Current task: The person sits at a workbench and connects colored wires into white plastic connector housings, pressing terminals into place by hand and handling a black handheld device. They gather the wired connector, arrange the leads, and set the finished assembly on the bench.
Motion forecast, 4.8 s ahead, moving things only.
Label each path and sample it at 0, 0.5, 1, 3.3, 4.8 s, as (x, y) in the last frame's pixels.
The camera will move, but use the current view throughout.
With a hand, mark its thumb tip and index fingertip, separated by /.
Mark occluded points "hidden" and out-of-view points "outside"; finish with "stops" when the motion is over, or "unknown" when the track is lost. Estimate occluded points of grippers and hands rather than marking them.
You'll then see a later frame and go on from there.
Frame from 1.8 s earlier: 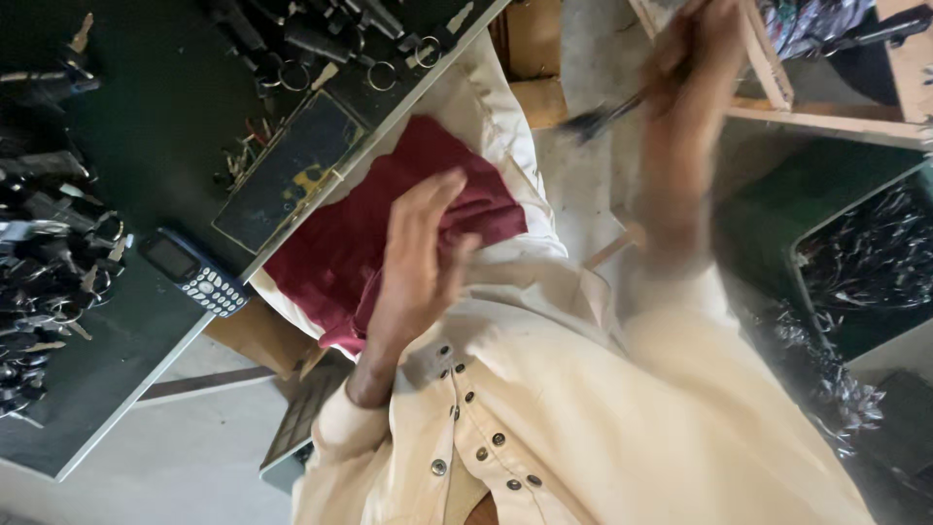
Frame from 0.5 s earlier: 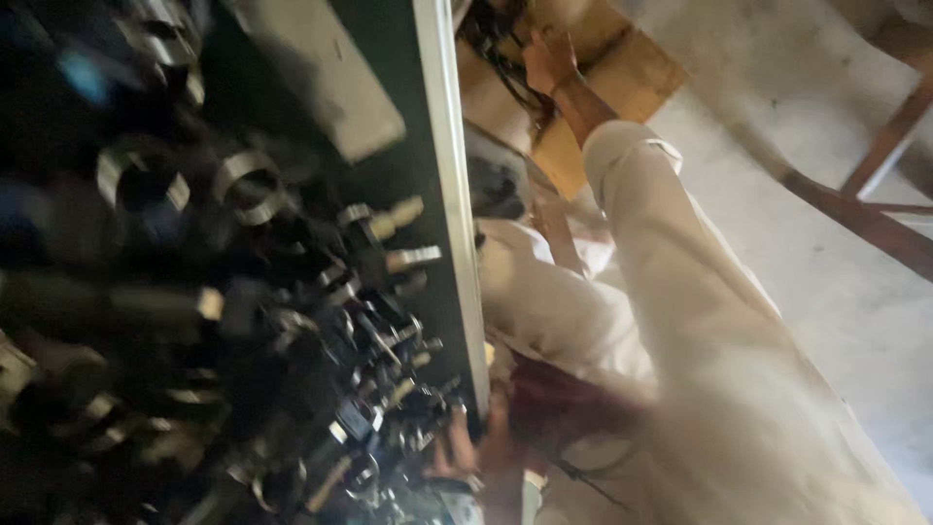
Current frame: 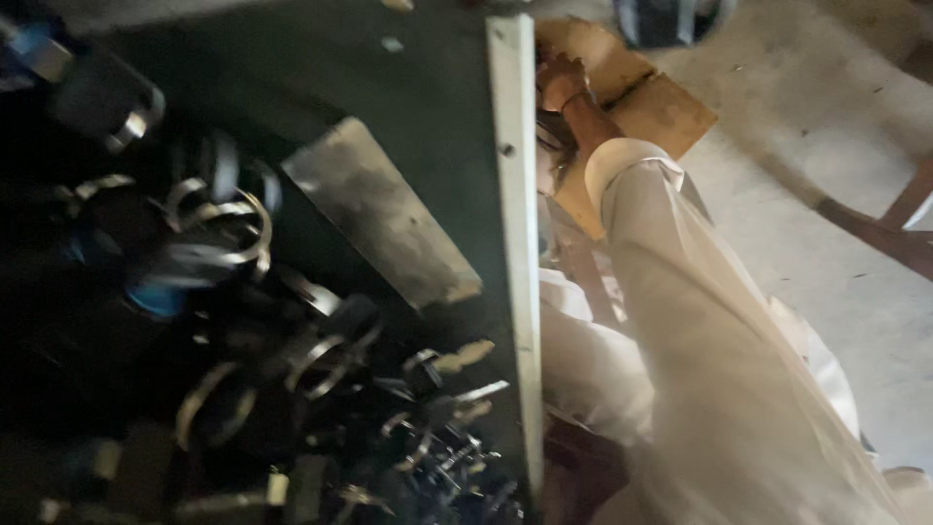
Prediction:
black ignition switch with colored wires and white connector: hidden hidden hidden outside (629, 521)
left hand: (529, 455)/(525, 445) (526, 464)/(524, 449) (518, 436)/(520, 415) outside outside
right hand: (529, 88)/(523, 59) (523, 73)/(512, 25) (532, 112)/(525, 81) unknown

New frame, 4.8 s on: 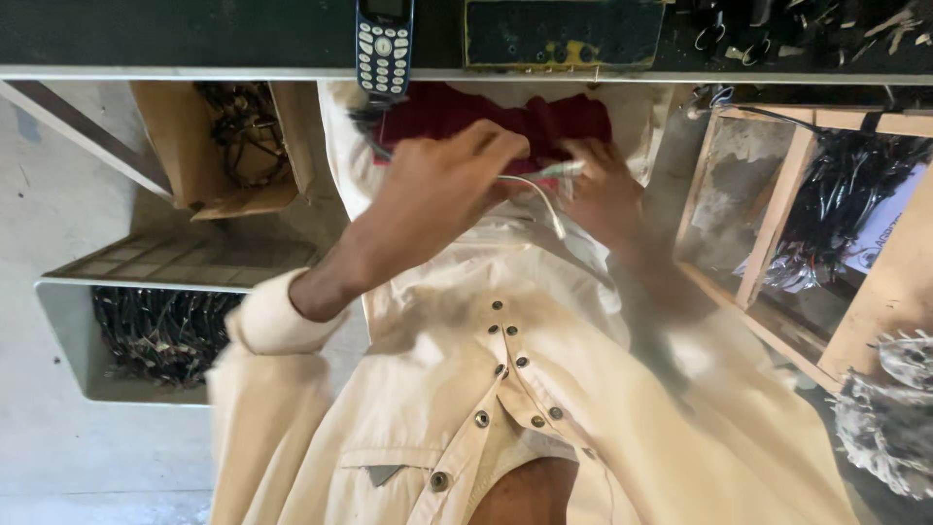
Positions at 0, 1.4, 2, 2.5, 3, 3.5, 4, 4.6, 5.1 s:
black ignition switch with colored wires and white connector: (503, 175) (340, 201) (425, 138) (405, 178) (396, 204) (406, 161) (526, 160) (504, 167) (524, 177)
maroon cloth: (503, 124) (524, 165) (540, 175) (496, 166) (506, 146) stops
left hand: (503, 188)/(503, 144) (415, 263)/(430, 232) (399, 148)/(398, 107) (399, 173)/(375, 128) (399, 213)/(377, 157) (402, 387)/(409, 314) (513, 177)/(519, 186) (503, 142)/(513, 139) (534, 171)/(542, 178)
right hand: (548, 182)/(546, 165) (658, 115)/(674, 96) (679, 175)/(690, 176) (625, 144)/(639, 126) (609, 165)/(625, 143) (592, 200)/(581, 167) (556, 149)/(546, 132) (556, 129)/(542, 105) (546, 153)/(542, 161)

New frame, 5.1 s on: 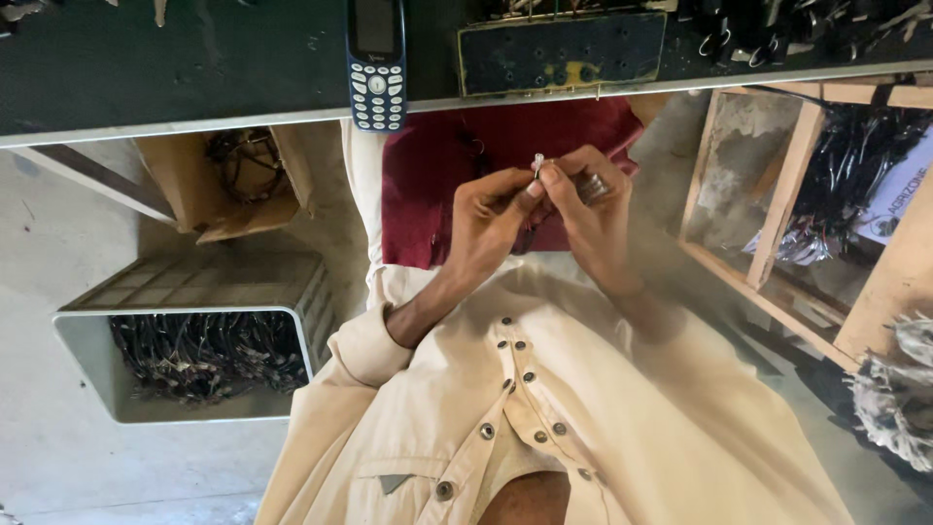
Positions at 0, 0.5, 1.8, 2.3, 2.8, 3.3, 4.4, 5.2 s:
black ignition switch with colored wires and white connector: (531, 204) (526, 218) (537, 242) (542, 218) (557, 187) (566, 187) (555, 181) (549, 177)
left hand: (539, 186)/(547, 192) (534, 191)/(541, 187) (545, 205)/(545, 216) (541, 193)/(546, 197) (550, 122)/(554, 129) (556, 126)/(555, 122) (556, 114)/(550, 108) (546, 104)/(538, 101)
right hand: (550, 168)/(547, 175) (552, 178)/(549, 183) (550, 181)/(547, 186) (552, 177)/(564, 174) (611, 126)/(597, 122) (607, 132)/(596, 134) (578, 124)/(565, 145) (581, 91)/(561, 118)

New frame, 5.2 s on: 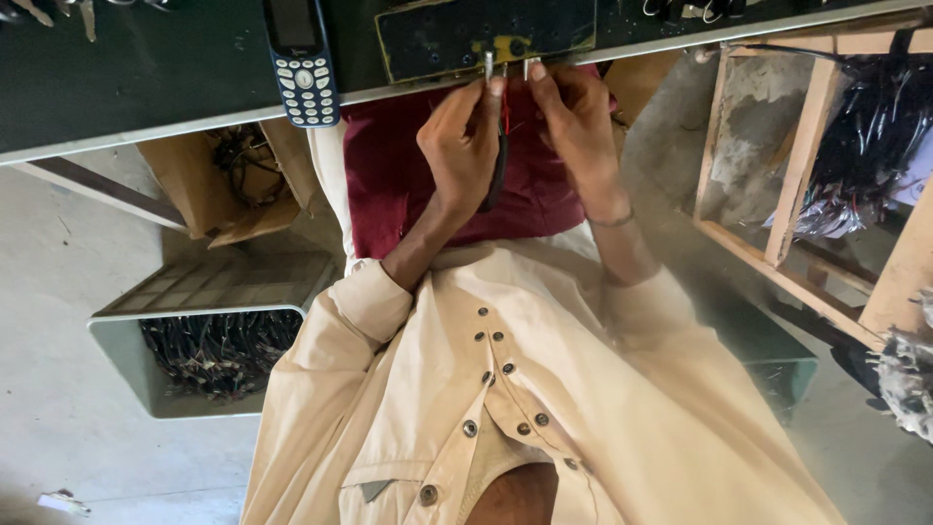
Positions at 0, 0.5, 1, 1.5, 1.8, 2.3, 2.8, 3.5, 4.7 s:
black ignition switch with colored wires and white connector: (500, 160) (501, 158) (507, 157) (517, 158) (513, 160) (501, 159) (506, 155) (503, 149) (461, 143)
left hand: (498, 85)/(492, 83) (477, 98)/(478, 101) (482, 96)/(485, 101) (492, 106)/(485, 122) (490, 99)/(480, 120) (483, 87)/(478, 102) (474, 100)/(464, 119) (467, 80)/(477, 91) (522, 210)/(567, 169)
right hand: (538, 68)/(524, 98) (528, 87)/(520, 99) (537, 77)/(529, 112) (519, 80)/(510, 87) (518, 82)/(509, 84) (512, 92)/(502, 90) (499, 88)/(497, 77) (474, 136)/(462, 113) (567, 200)/(550, 166)

